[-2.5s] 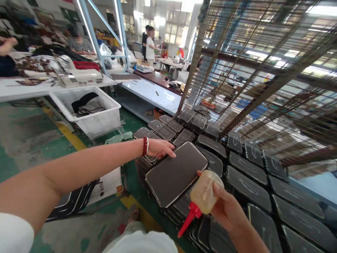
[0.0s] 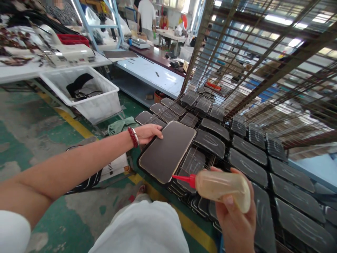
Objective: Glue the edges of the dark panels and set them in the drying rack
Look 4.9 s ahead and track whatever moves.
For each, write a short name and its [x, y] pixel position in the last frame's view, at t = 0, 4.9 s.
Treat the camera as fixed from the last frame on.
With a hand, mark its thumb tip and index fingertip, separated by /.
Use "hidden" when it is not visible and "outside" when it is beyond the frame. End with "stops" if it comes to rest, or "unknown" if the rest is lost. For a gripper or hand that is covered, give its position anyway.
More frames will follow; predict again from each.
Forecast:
dark panel with white outline: [167, 152] [189, 120]
dark panel with white outline: [78, 148] [75, 168]
left hand: [162, 140]/[170, 135] [64, 167]/[60, 168]

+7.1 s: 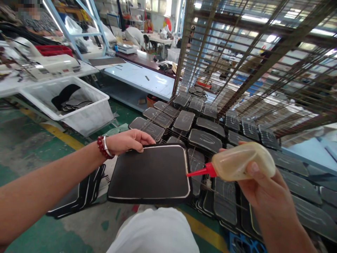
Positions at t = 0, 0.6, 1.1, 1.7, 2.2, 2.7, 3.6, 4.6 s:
glue squeeze bottle with red nozzle: [240, 163] [239, 159] [226, 160] [209, 175] [200, 180] [219, 167] [216, 172] [184, 164]
dark panel with white outline: [150, 173] [158, 164] [157, 163] [154, 161] [155, 150] [160, 140] [164, 141] [176, 136]
left hand: [142, 153]/[155, 148] [145, 148]/[153, 139] [146, 148]/[150, 138] [144, 147]/[148, 137] [143, 139]/[146, 131] [144, 139]/[143, 131] [150, 144]/[147, 138] [179, 150]/[174, 151]
right hand: [249, 161]/[241, 144] [249, 155]/[245, 151] [234, 157]/[233, 154] [214, 174]/[218, 160] [206, 183]/[211, 165] [225, 167]/[231, 159] [221, 174]/[232, 163] [197, 160]/[190, 153]

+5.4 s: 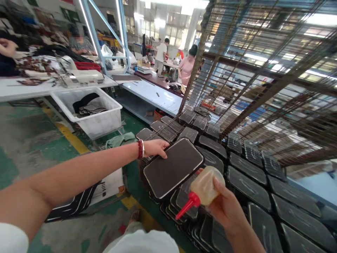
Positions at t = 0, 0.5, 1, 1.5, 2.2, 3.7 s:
glue squeeze bottle with red nozzle: [205, 188] [245, 173] [242, 180] [228, 188] [213, 195] [211, 164]
dark panel with white outline: [173, 168] [165, 175] [165, 176] [165, 177] [164, 173] [172, 171]
left hand: [168, 161]/[173, 155] [158, 166]/[168, 161] [158, 166]/[169, 160] [159, 167]/[169, 160] [159, 162]/[167, 156] [167, 163]/[171, 155]
right hand: [217, 177]/[206, 171] [254, 170]/[253, 163] [249, 178]/[250, 173] [236, 186]/[236, 182] [219, 193]/[221, 183] [218, 162]/[221, 159]

